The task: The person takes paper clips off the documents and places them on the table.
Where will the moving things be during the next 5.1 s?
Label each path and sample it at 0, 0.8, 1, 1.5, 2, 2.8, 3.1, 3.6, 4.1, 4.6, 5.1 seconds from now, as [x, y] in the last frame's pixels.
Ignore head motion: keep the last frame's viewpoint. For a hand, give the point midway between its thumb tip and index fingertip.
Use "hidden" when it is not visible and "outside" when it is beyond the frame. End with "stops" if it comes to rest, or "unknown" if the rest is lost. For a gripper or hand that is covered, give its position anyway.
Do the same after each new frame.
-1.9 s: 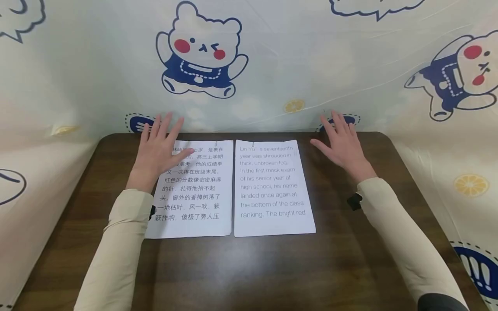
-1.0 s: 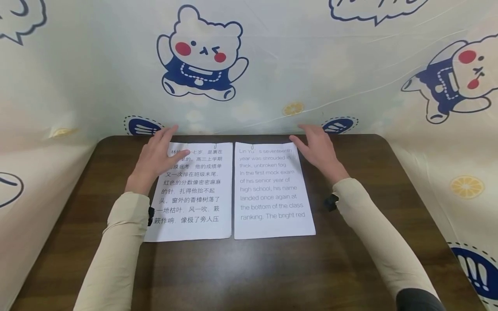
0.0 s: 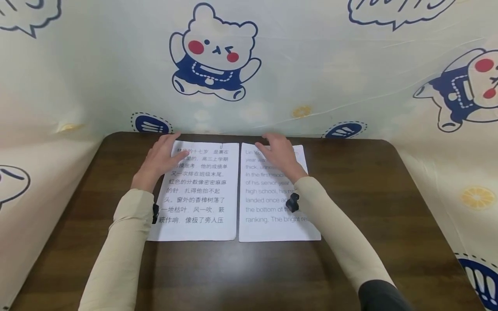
left hand: [175, 141] [174, 147] [173, 147] [166, 142] [161, 142] [163, 144] [165, 143] stops
right hand: [252, 139] [227, 145] [225, 147] [220, 146] [219, 143] [222, 142] [219, 139] [210, 140] stops

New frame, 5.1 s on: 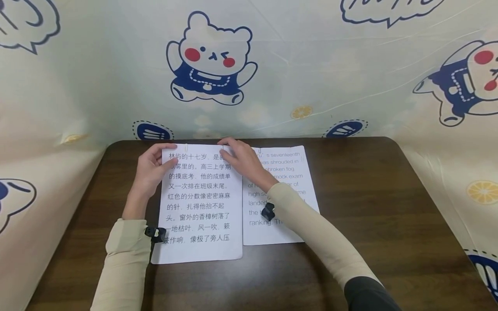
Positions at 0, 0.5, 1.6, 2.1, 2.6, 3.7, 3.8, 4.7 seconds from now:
green paper clip: [222, 149] [222, 148] [222, 148] [223, 147] [224, 146] [268, 136] [272, 137] [289, 139]
right hand: [211, 147] [212, 146] [211, 146] [213, 146] [216, 145] [261, 132] [265, 133] [282, 137]

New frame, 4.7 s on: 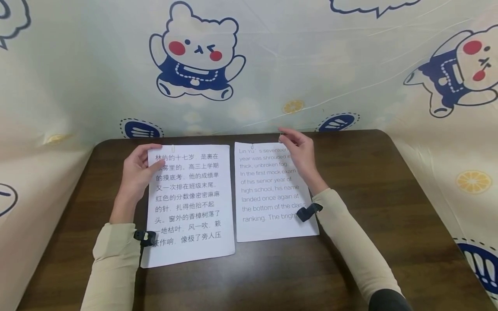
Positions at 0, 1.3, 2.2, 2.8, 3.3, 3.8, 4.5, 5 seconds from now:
green paper clip: [280, 135] [293, 142] [305, 149] [309, 159] [310, 164] stops
right hand: [273, 132] [285, 141] [299, 147] [303, 157] [304, 160] [305, 160] [290, 147] [272, 141]

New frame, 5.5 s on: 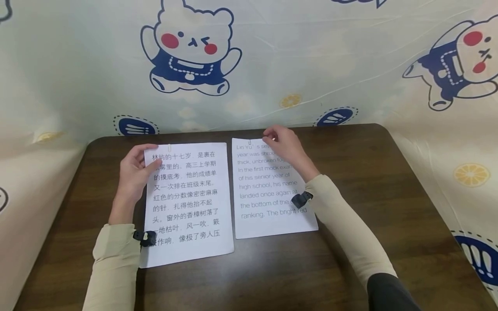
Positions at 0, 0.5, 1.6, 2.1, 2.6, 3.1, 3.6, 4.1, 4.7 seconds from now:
right hand: [257, 136] [247, 135] [217, 142] [199, 145] [184, 144] [172, 144] [161, 146] stops

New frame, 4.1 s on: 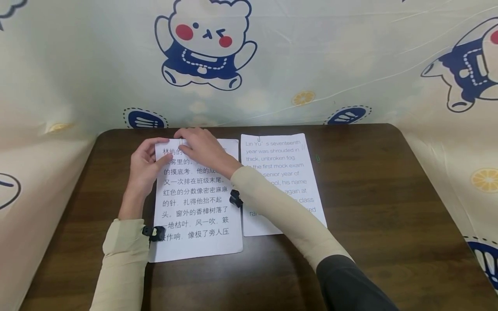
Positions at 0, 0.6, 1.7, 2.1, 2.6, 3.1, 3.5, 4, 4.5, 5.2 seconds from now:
yellow paper clip: [181, 143] [181, 142] [180, 140] [182, 136] [193, 133] [221, 129] [242, 133] [274, 134] [306, 139] [326, 156]
right hand: [168, 141] [171, 141] [169, 137] [172, 133] [185, 128] [213, 126] [235, 130] [267, 132] [298, 140] [321, 152]

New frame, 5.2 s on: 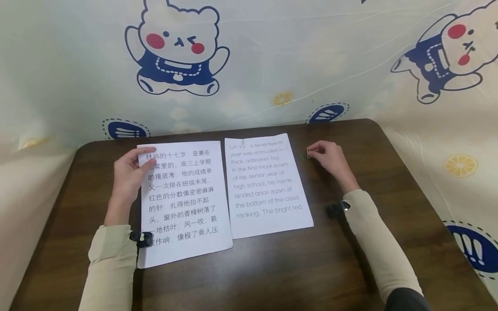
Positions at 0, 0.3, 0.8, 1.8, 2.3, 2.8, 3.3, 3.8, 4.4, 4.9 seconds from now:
left hand: [147, 153] [146, 153] [147, 152] [154, 153] [155, 155] [154, 158] [151, 159] [151, 157] [150, 145] [185, 141]

